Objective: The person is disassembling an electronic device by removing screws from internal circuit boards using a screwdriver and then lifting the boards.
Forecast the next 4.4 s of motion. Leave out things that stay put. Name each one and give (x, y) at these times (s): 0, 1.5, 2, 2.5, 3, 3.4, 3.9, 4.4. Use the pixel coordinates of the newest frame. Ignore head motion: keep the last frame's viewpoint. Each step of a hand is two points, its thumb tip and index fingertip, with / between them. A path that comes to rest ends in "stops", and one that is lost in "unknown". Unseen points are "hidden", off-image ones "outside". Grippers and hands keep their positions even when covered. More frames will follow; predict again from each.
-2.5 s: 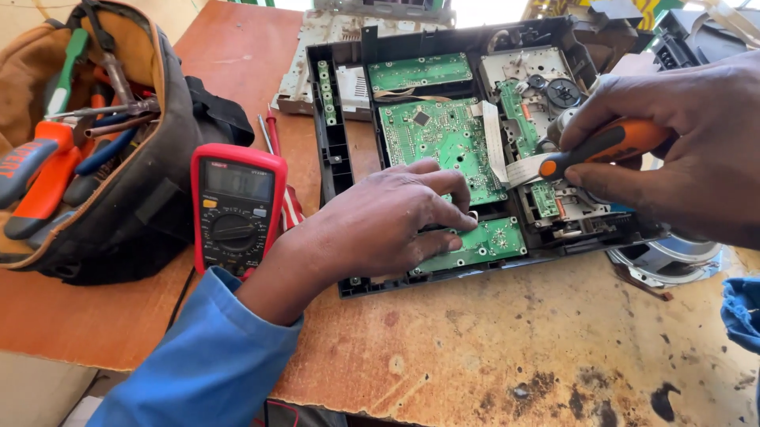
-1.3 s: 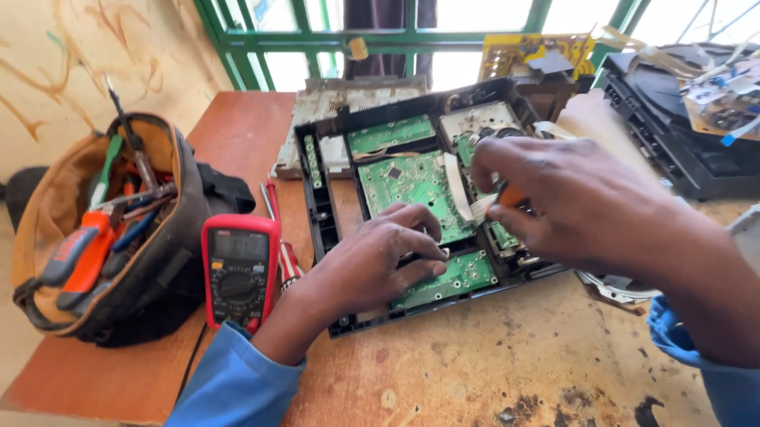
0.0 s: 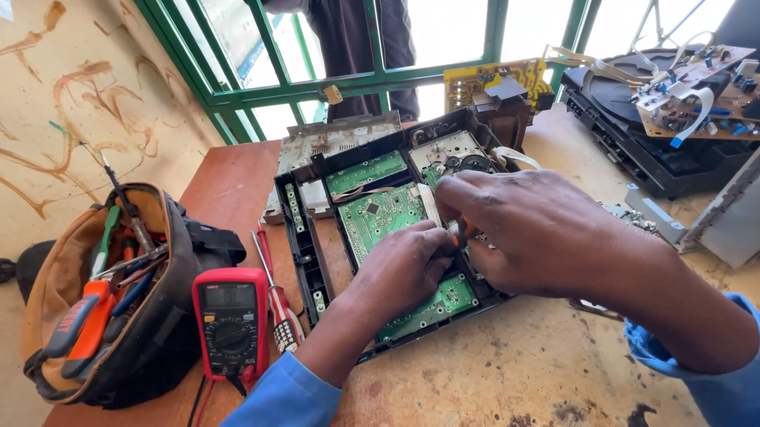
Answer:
orange and black screwdriver: (467, 228) (469, 225) (474, 222) (477, 231) (515, 131) (439, 203) (453, 203) (588, 184)
left hand: (445, 260)/(453, 251) (450, 259)/(455, 238) (449, 261)/(454, 243) (450, 257)/(447, 251) (432, 220)/(426, 236) (421, 210)/(430, 221) (422, 210)/(441, 216) (403, 244)/(431, 220)
right hand: (474, 246)/(455, 222) (448, 232)/(460, 225) (448, 232)/(478, 210) (463, 242)/(466, 232) (536, 106)/(556, 97) (428, 224)/(443, 209) (448, 219)/(452, 217) (590, 205)/(589, 209)

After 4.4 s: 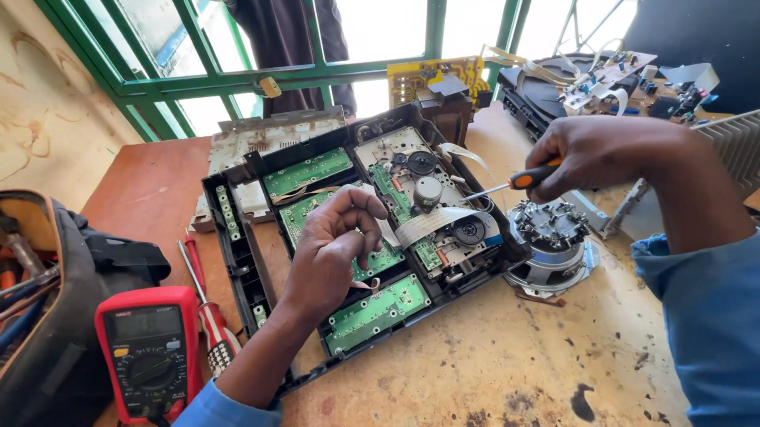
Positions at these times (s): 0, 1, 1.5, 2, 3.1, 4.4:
orange and black screwdriver: (531, 178) (318, 253) (308, 258) (309, 259) (298, 255) (311, 254)
left hand: (355, 248)/(384, 220) (275, 190)/(276, 169) (280, 191)/(279, 170) (292, 191)/(289, 172) (291, 284)/(285, 273) (301, 288)/(308, 270)
right hand: (534, 199)/(532, 202) (307, 279)/(313, 253) (303, 282)/(305, 256) (274, 278)/(311, 241) (274, 285)/(300, 240) (284, 271)/(298, 246)

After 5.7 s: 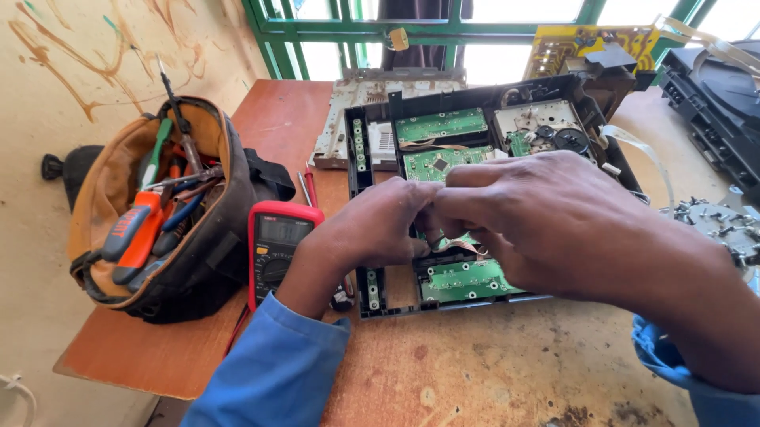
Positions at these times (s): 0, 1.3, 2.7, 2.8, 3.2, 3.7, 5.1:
orange and black screwdriver: hidden (477, 171) (679, 172) (713, 185) (724, 198) (732, 194) (450, 112)
left hand: (424, 247)/(437, 228) (452, 176)/(454, 157) (420, 198)/(460, 193) (420, 201)/(461, 199) (417, 192)/(448, 191) (446, 219)/(471, 213) (452, 268)/(484, 278)
right hand: (471, 230)/(448, 240) (461, 187)/(463, 169) (666, 203)/(687, 215) (702, 211)/(703, 217) (708, 221)/(710, 221) (715, 220)/(724, 223) (458, 119)/(458, 94)

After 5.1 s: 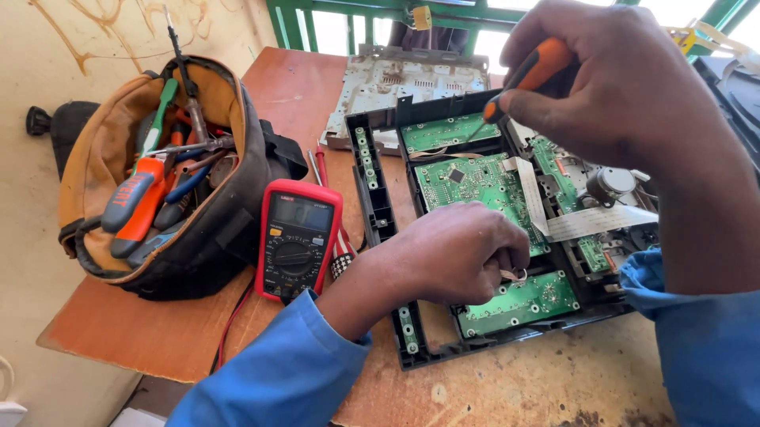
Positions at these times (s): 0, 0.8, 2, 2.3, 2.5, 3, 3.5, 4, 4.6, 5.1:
orange and black screwdriver: (505, 98) (555, 87) (543, 101) (538, 103) (537, 103) (536, 106) stops
left hand: (486, 264)/(516, 276) (494, 177)/(512, 139) (479, 156)/(520, 148) (476, 158)/(518, 150) (481, 159)/(516, 146) (475, 163)/(515, 148) (477, 159)/(514, 151) stops
right hand: (512, 107)/(516, 80) (550, 106)/(558, 81) (540, 96)/(551, 69) (537, 94)/(552, 60) (534, 87)/(552, 65) (519, 77)/(558, 89) (524, 82)/(577, 112) (525, 81)/(571, 100) (543, 81)/(567, 89) (546, 109)/(557, 89)

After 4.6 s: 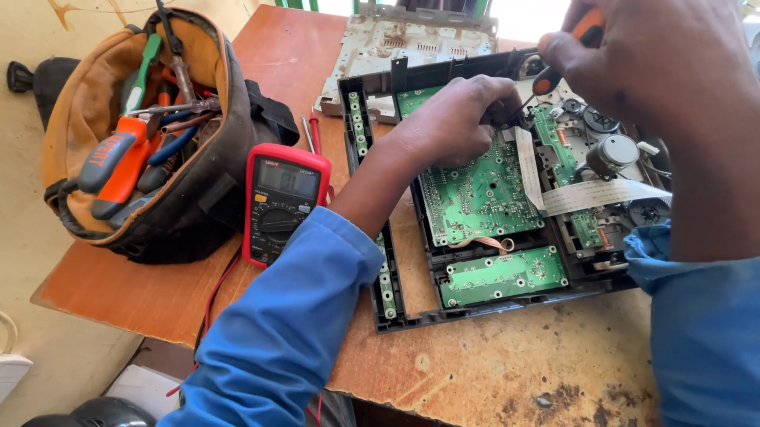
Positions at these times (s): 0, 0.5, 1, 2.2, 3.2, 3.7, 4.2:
right hand: (549, 45)/(575, 54) (551, 77)/(564, 55) (516, 62)/(587, 73) (547, 80)/(572, 67) (540, 85)/(577, 65) (539, 88)/(573, 64) (547, 81)/(580, 56)

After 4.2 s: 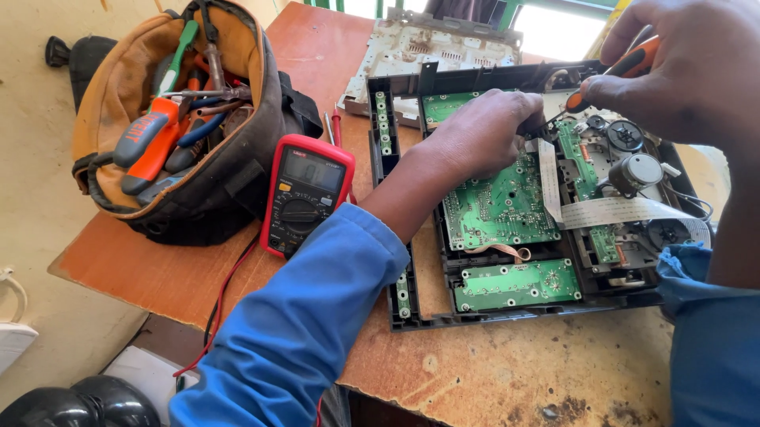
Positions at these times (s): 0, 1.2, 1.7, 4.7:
orange and black screwdriver: (584, 96) (611, 82) outside hidden
left hand: (512, 142)/(535, 134) (523, 120)/(532, 131) (525, 118)/(523, 133) (565, 96)/(565, 103)
right hand: (578, 97)/(613, 75) (612, 77)/(615, 76) outside unknown

